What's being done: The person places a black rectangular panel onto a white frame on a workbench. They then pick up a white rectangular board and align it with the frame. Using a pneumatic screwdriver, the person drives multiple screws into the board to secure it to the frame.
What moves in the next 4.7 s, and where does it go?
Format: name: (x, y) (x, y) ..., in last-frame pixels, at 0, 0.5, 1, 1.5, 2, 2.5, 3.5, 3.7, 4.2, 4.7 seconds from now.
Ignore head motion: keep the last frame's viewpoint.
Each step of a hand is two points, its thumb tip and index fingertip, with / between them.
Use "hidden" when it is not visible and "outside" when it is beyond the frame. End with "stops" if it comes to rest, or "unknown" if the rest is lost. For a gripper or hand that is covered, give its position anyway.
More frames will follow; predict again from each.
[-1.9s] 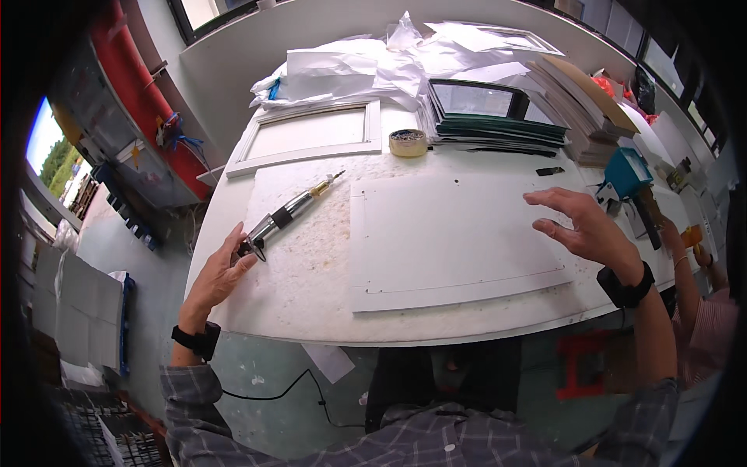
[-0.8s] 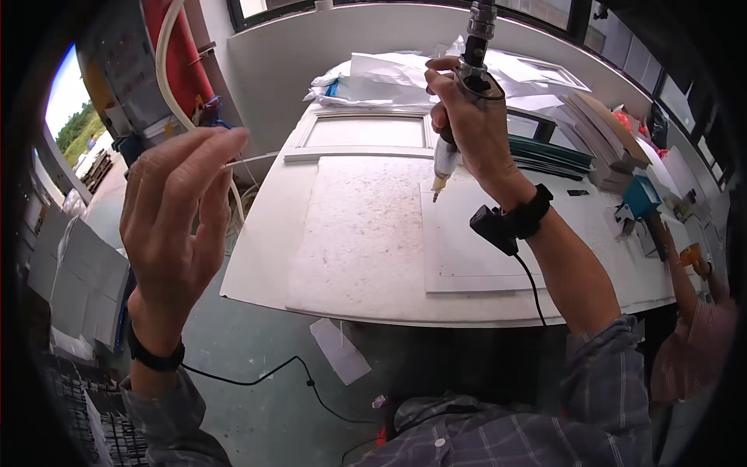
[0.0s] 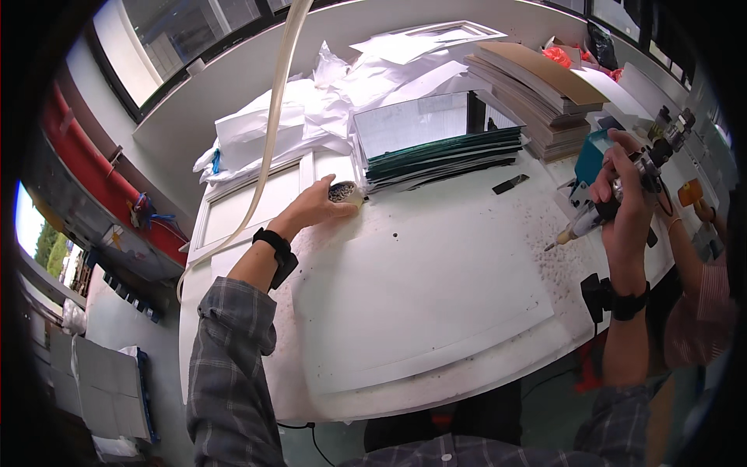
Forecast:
pneumatic screwdriver: (616, 196) (605, 190) (599, 188) (596, 190) (601, 189) (627, 203) (520, 308) (505, 316) (481, 323) (334, 359)
round yellowish cup of screws: (344, 196) (359, 206) stops
handful of small screws: hidden hidden hidden (361, 194) (404, 249) stops
small metal screw: hidden hidden hidden hidden hidden hidden (412, 362) (408, 363) (402, 363) (361, 359)
left hand: (355, 214)/(332, 177) (357, 208)/(347, 181) (359, 203)/(364, 193) (354, 198)/(355, 193) (396, 254)/(396, 247) (377, 247)/(375, 246) (400, 371)/(401, 347) (397, 373)/(396, 346) (389, 374)/(389, 349) (349, 373)/(344, 353)
right hand: (617, 149)/(607, 133) (593, 161)/(587, 149) (583, 162)/(577, 151) (587, 162)/(581, 152) (596, 161)/(589, 149) (633, 160)/(617, 138) (552, 238)/(490, 213) (538, 247)/(474, 218) (514, 257)/(446, 229) (283, 315)/(281, 302)

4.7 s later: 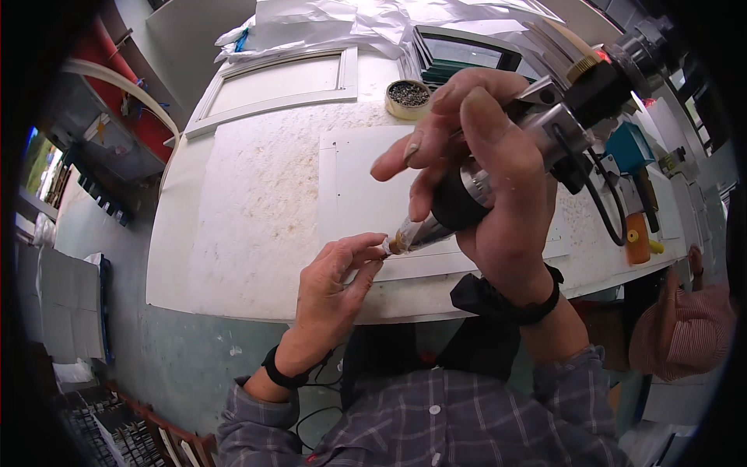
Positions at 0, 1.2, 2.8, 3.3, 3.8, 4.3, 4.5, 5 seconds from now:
pneumatic screwdriver: (502, 169) (364, 143) (598, 92) (604, 125) (596, 114) (514, 65) (503, 62) (491, 60)
small metal screw: (384, 255) (355, 257) stops
small metal screw: hidden hidden hidden hidden (416, 169) (379, 188) stops
left hand: (375, 265)/(378, 238) (345, 267)/(350, 234) (334, 234)/(344, 215) (427, 149)/(428, 143) (420, 160)/(416, 153) (376, 170)/(372, 163) (371, 168)/(369, 160) (370, 166)/(369, 158)
right hand: (486, 82)/(427, 95) (281, 126)/(288, 130) (614, 45)/(598, 41) (608, 91)/(590, 88) (614, 79)/(586, 72) (519, 15)/(492, 24) (507, 13)/(483, 22) (498, 11)/(472, 19)

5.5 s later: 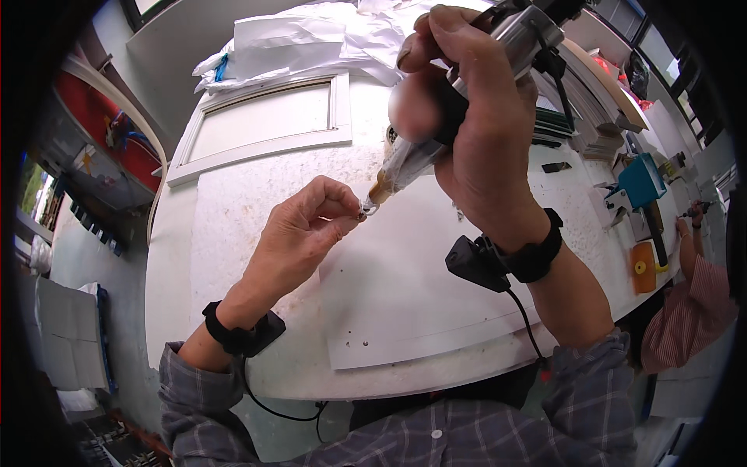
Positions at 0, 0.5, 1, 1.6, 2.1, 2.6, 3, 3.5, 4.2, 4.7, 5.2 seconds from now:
pneumatic screwdriver: (461, 99) (361, 86) (349, 88) (342, 91) (623, 164) (654, 222) (675, 249) (676, 269) (671, 266) (671, 263) (672, 260)
small metal screw: (362, 217) (351, 198) (349, 200) (352, 203) hidden hidden hidden hidden hidden hidden hidden
small metal screw: hidden hidden hidden hidden hidden hidden (454, 233) (499, 279) (504, 277) (510, 277) (531, 283)
left hand: (356, 220)/(354, 208) (329, 204)/(340, 188) (325, 229)/(336, 199) (326, 235)/(339, 199) (424, 216)/(429, 201) (451, 206)/(447, 199) (495, 242)/(491, 239) (544, 282)/(541, 275) (546, 285)/(543, 276) (552, 287)/(549, 273) (552, 295)/(562, 281)
right hand: (455, 14)/(425, 37) (314, 55)/(317, 79) (297, 67)/(300, 90) (287, 89)/(297, 101) (634, 115)/(605, 108) (665, 192)/(648, 183) (686, 220)/(675, 208) (690, 245)/(679, 240) (687, 240)/(674, 234) (689, 238)/(676, 228) (667, 239)/(657, 236)

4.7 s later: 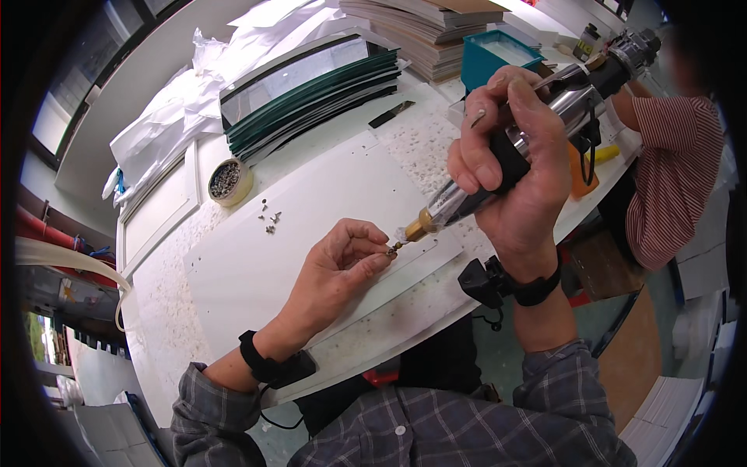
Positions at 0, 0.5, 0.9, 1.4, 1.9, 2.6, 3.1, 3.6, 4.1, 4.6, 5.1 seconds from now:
pneumatic screwdriver: (519, 146) (500, 141) (484, 143) (429, 134) (422, 105) (432, 94) (425, 103) (415, 107) (372, 66) (332, 57) (330, 59)
small metal screw: (391, 251) (426, 245) (424, 249) (426, 250) (403, 279) stops
small metal screw: hidden hidden hidden hidden hidden hidden (332, 236) (337, 234) (347, 198) (353, 168) (349, 162)
left hand: (385, 256)/(383, 241) (407, 260)/(416, 239) (402, 260)/(416, 235) (404, 276)/(403, 228) (294, 274)/(290, 254) (261, 224)/(258, 221) (313, 230)/(310, 225) (317, 229)/(315, 221) (329, 199)/(323, 183) (335, 167)/(334, 151) (335, 166)/(337, 151)
right hand: (532, 83)/(493, 87) (440, 118)/(437, 126) (418, 134)/(425, 141) (366, 142)/(378, 156) (401, 49)/(384, 62) (418, 37)/(398, 47) (433, 50)/(399, 55) (422, 57)/(391, 61) (356, 13)/(346, 38) (295, 44)/(300, 59) (293, 49)/(300, 62)

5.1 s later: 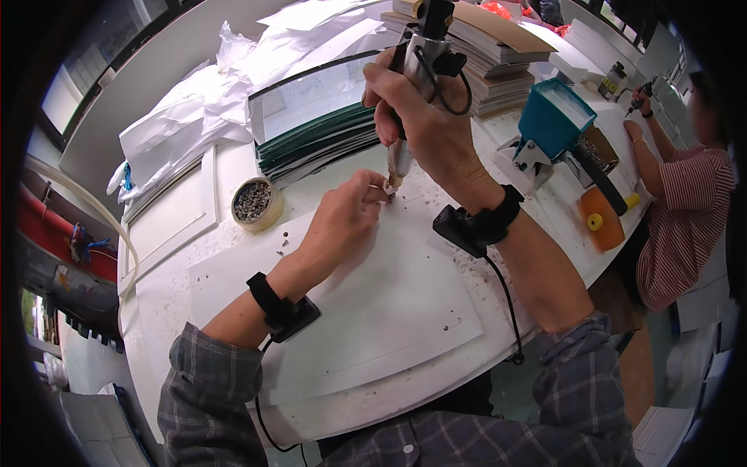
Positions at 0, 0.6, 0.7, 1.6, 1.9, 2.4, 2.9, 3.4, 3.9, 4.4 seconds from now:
pneumatic screwdriver: (411, 93) (392, 99) (390, 101) (492, 119) (554, 179) (579, 247) (568, 248) (563, 252) (562, 265) (516, 263)
small metal screw: (390, 197) (392, 202) (390, 203) (399, 210) stops
small metal screw: hidden hidden hidden hidden hidden (399, 317) (406, 317) (450, 315) (458, 321) hidden
left hand: (377, 203)/(379, 184) (369, 250)/(376, 220) (368, 251)/(376, 221) (286, 247)/(283, 245) (292, 254)/(287, 251) (399, 324)/(391, 312) (402, 325)/(396, 310) (443, 321)/(444, 309) (440, 319)/(445, 305) (432, 312)/(436, 299)
right hand: (370, 72)/(373, 89) (344, 93)/(363, 121) (342, 94)/(362, 124) (477, 68)/(452, 86) (570, 128)/(535, 128) (612, 195)/(583, 190) (592, 199)/(561, 199) (534, 226)/(516, 221) (512, 257)/(509, 248) (439, 296)/(460, 276)

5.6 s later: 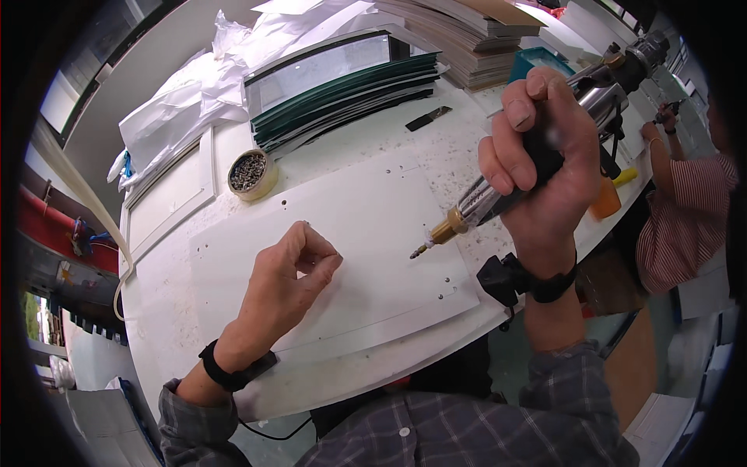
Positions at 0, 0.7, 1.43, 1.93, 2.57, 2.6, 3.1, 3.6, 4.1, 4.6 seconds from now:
pneumatic screwdriver: (543, 152) (519, 153) (496, 124) (479, 120) (519, 128) (517, 128) (503, 125) (524, 132) (515, 131) (517, 132)
small metal screw: (341, 258) (387, 264) (421, 222) (431, 212) (424, 219) (424, 219) (424, 219) hidden hidden hidden
left hand: (333, 260)/(325, 255) (377, 267)/(371, 253) (407, 236)/(409, 219) (406, 233)/(414, 213) (358, 226)/(365, 205) (338, 224)/(346, 204) (301, 226)/(297, 220) (376, 241)/(371, 233) (380, 242)/(378, 229) (382, 240)/(382, 230)
right hand: (569, 88)/(533, 92) (540, 91)/(507, 93) (457, 83)/(448, 97) (422, 102)/(429, 114) (455, 101)/(451, 104) (485, 91)/(473, 97) (492, 75)/(475, 88) (546, 76)/(511, 90) (528, 77)/(503, 82) (533, 80)/(506, 85)

